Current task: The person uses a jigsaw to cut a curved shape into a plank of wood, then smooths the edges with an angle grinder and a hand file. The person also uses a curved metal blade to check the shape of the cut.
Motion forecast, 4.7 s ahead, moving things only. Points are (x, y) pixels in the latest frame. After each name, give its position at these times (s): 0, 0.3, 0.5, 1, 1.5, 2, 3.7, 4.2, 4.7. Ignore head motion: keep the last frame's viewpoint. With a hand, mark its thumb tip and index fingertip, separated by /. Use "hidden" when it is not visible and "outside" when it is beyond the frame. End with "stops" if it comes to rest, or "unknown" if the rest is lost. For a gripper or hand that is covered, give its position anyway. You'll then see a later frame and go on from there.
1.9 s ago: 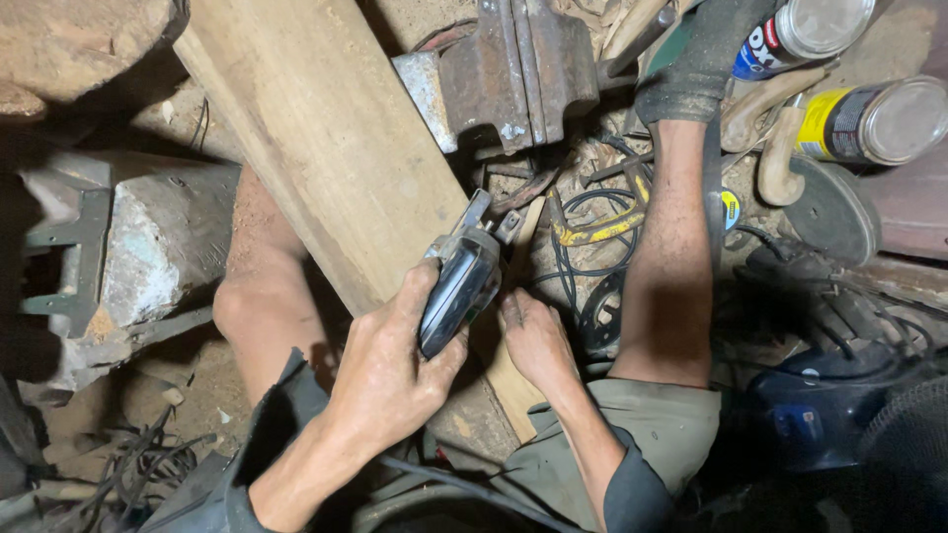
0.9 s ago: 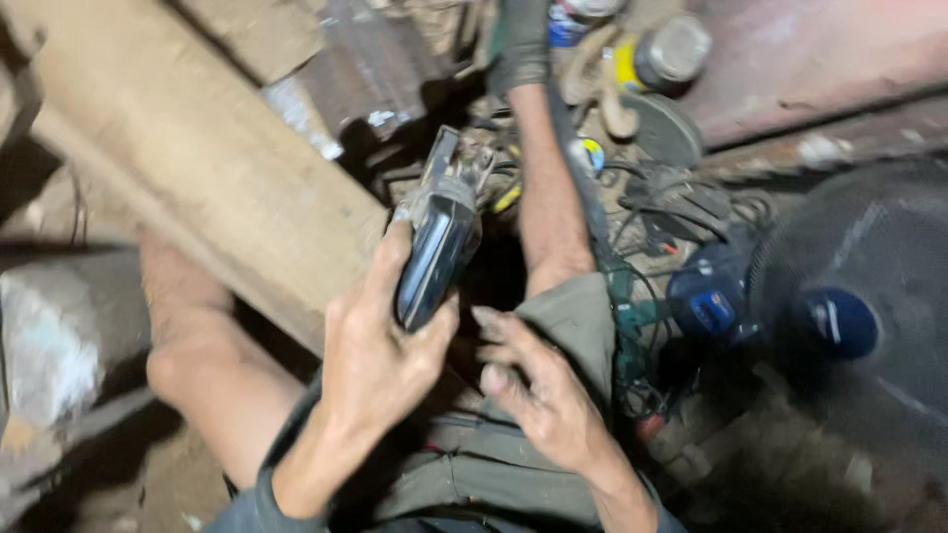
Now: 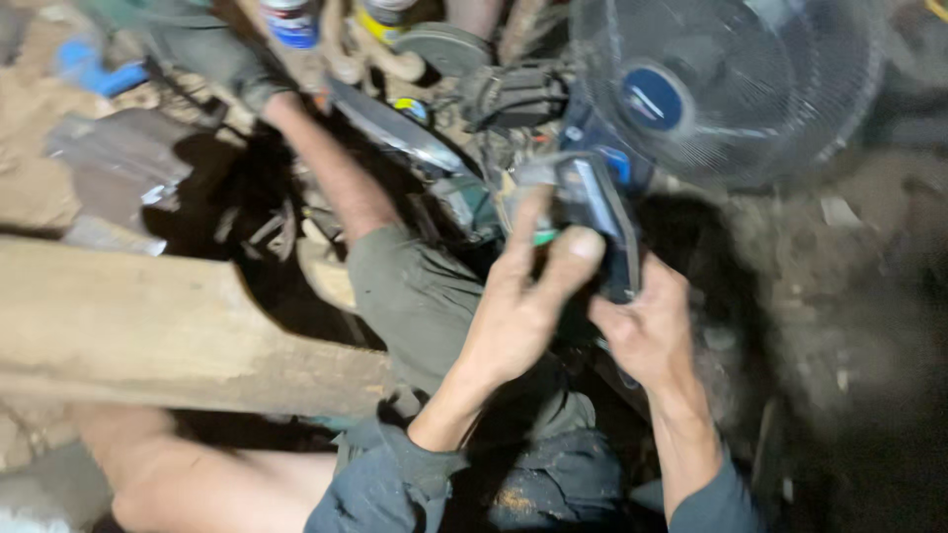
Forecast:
green and black jigsaw: (581, 219) (612, 217) (635, 216) (743, 266) (674, 326) hidden hidden hidden hidden
wide wooden plank: (148, 329) (148, 329) (148, 329) (148, 329) (148, 329) (38, 311) hidden hidden hidden
left hand: (584, 241)/(557, 188) (414, 253)/(402, 225) (407, 291)/(397, 277) (744, 297)/(717, 269) (635, 283)/(611, 256) (176, 343)/(144, 373) outside unknown
right hand: (591, 295)/(590, 249) (621, 246)/(627, 214) (639, 235)/(642, 216) (728, 300)/(739, 290) (634, 339)/(652, 311) (572, 263)/(576, 252) (200, 433)/(211, 398) (339, 395)/(351, 379) (432, 244)/(435, 235)

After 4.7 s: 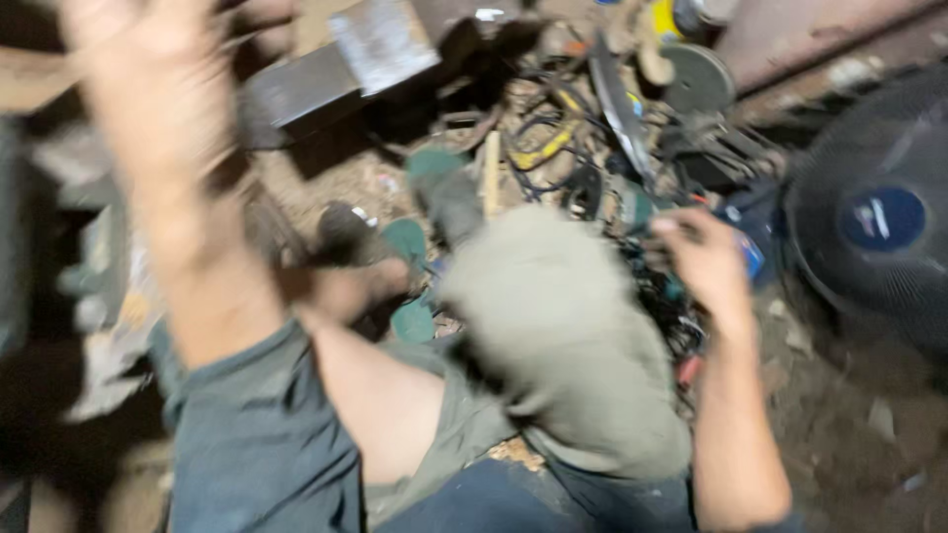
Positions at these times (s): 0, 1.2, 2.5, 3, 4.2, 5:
carved wooden sheath half: hidden (591, 18) outside outside outside outside
left hand: outside (490, 6)/outside outside outside outside outside
right hand: (657, 225)/(652, 222) (600, 43)/outside outside outside outside outside

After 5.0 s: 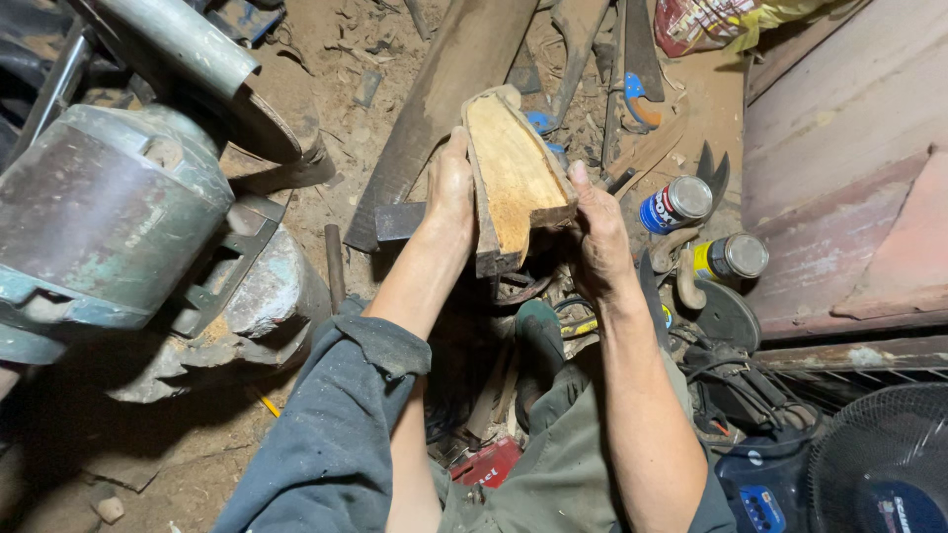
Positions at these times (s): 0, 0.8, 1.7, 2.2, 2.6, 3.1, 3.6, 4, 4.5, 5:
carved wooden sheath half: (512, 170) (507, 162) (528, 142) (495, 180) (497, 163) (517, 134) (474, 105) (482, 116) (489, 134) (495, 134)
curved metal knife blade: (652, 296) hidden hidden (670, 323) (656, 313) (728, 196) (500, 144) (476, 106) (482, 117) (491, 117)
left hand: (459, 126)/(499, 119) (460, 117)/(499, 115) (519, 112)/(513, 85) (493, 137)/(493, 122) (480, 112)/(494, 116) (467, 81)/(489, 73) (419, 80)/(470, 70) (483, 123)/(466, 89) (473, 123)/(449, 108) (496, 143)/(484, 113)
right hand: (584, 170)/(542, 187) (569, 180)/(537, 187) (560, 200)/(541, 170) (693, 350)/(683, 346) (661, 366)/(659, 373) (732, 353)/(707, 374) (564, 295)/(557, 326) (549, 247)/(562, 246) (552, 268)/(586, 237) (546, 269)/(544, 261)

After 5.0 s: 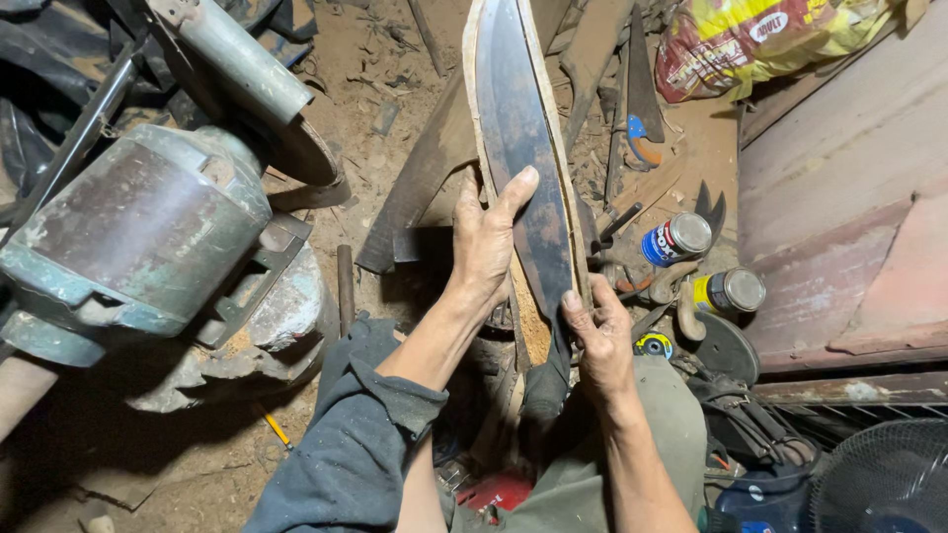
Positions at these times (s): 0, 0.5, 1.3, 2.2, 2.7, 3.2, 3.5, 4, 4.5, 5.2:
carved wooden sheath half: (526, 170) (525, 204) (537, 229) (528, 174) (513, 171) (488, 162) (522, 188) (516, 193) (480, 169) (521, 192)
curved metal knife blade: (527, 155) (526, 197) (523, 228) (531, 167) (519, 163) (504, 196) (532, 179) (523, 183) (494, 195) (527, 181)
left hand: (531, 178)/(518, 151) (524, 176)/(521, 163) (510, 175)/(539, 179) (520, 171)/(471, 160) (473, 150)/(488, 163) (443, 136)/(467, 138) (482, 175)/(504, 192) (472, 178)/(493, 170) (423, 142)/(460, 122) (472, 190)/(500, 177)
right hand: (566, 294)/(563, 287) (586, 330)/(575, 291) (551, 349)/(530, 318) (552, 326)/(543, 327) (544, 328)/(540, 354) (531, 360)/(544, 388) (548, 334)/(549, 366) (546, 340)/(538, 369) (534, 356)/(531, 380) (555, 337)/(557, 364)

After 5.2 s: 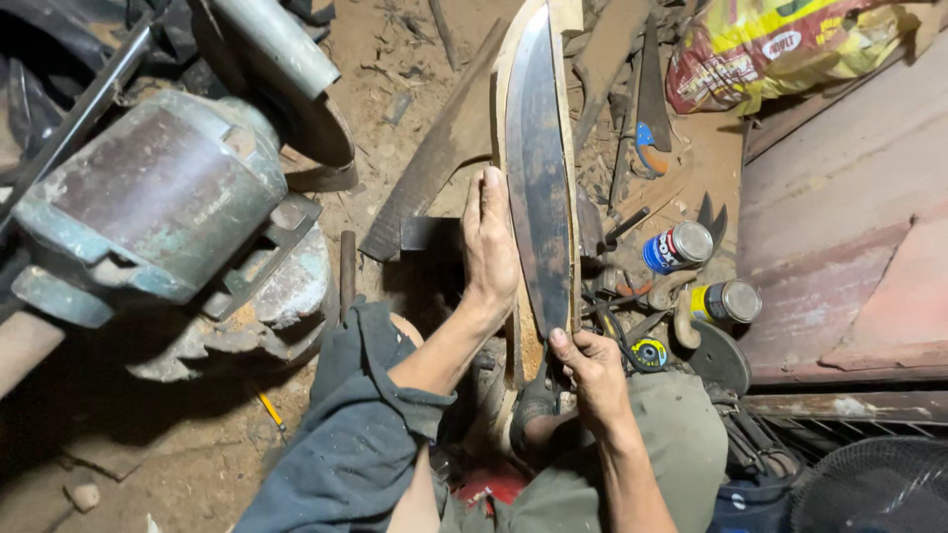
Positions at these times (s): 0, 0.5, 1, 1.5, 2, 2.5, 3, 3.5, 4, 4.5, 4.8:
carved wooden sheath half: (536, 181) (518, 182) (504, 188) (510, 210) (506, 212) (500, 196) (502, 189) (504, 188) (505, 185) stops
curved metal knife blade: (539, 170) (521, 172) (507, 181) (513, 199) (510, 201) (500, 186) (503, 181) (506, 182) (506, 179) (508, 179) (517, 177)
left hand: (487, 175)/(515, 163) (476, 156)/(480, 148) (451, 143)/(494, 143) (459, 156)/(491, 157) (463, 161)/(493, 164) (446, 152)/(492, 152) (446, 145)/(502, 149) (449, 142)/(506, 148) (450, 145)/(508, 148) (457, 145)/(503, 145) (462, 139)/(458, 142)
right hand: (557, 330)/(558, 357) (548, 342)/(543, 359) (587, 353)/(561, 355) (599, 359)/(552, 351) (587, 356)/(544, 365) (584, 361)/(537, 371) (577, 364)/(536, 371) (561, 361)/(530, 374) (557, 363)/(530, 373) (549, 363)/(529, 375) (561, 341)/(566, 375)

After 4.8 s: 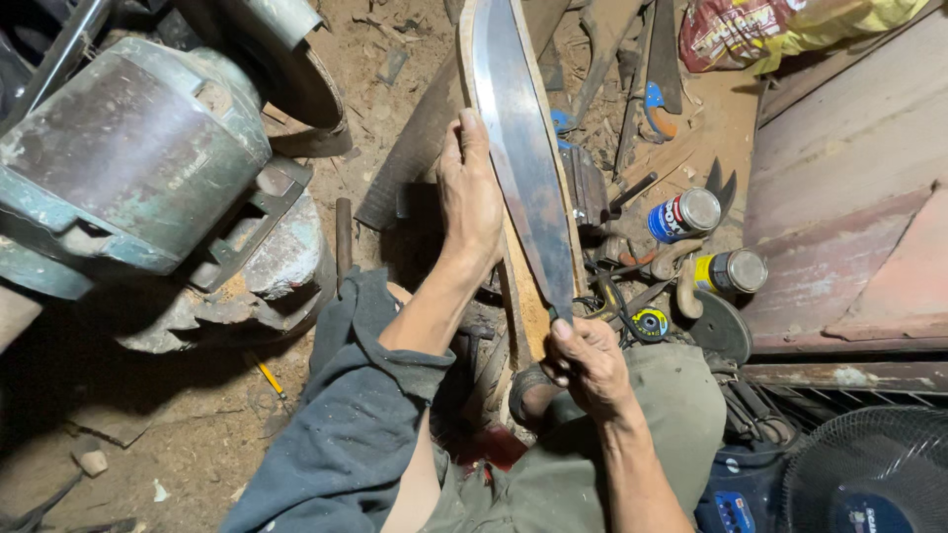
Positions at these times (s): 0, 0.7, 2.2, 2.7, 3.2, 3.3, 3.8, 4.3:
carved wooden sheath half: (518, 160) (513, 146) (519, 205) (514, 198) (504, 150) (505, 142) (505, 108) (518, 167)
curved metal knife blade: (523, 151) (675, 154) (656, 220) (642, 209) (632, 170) (613, 163) (527, 202) (514, 202)
left hand: (466, 109)/(461, 112) (481, 118)/(486, 141) (467, 128)/(503, 131) (471, 124)/(496, 132) (498, 120)/(455, 111) (495, 109)/(463, 103) (470, 84)/(505, 73) (488, 158)/(504, 142)
right hand: (565, 323)/(570, 358) (651, 326)/(625, 362) (642, 298)/(606, 283) (626, 301)/(592, 287) (631, 300)/(595, 296) (617, 309)/(581, 295) (563, 315)/(547, 314) (555, 310)/(544, 304)

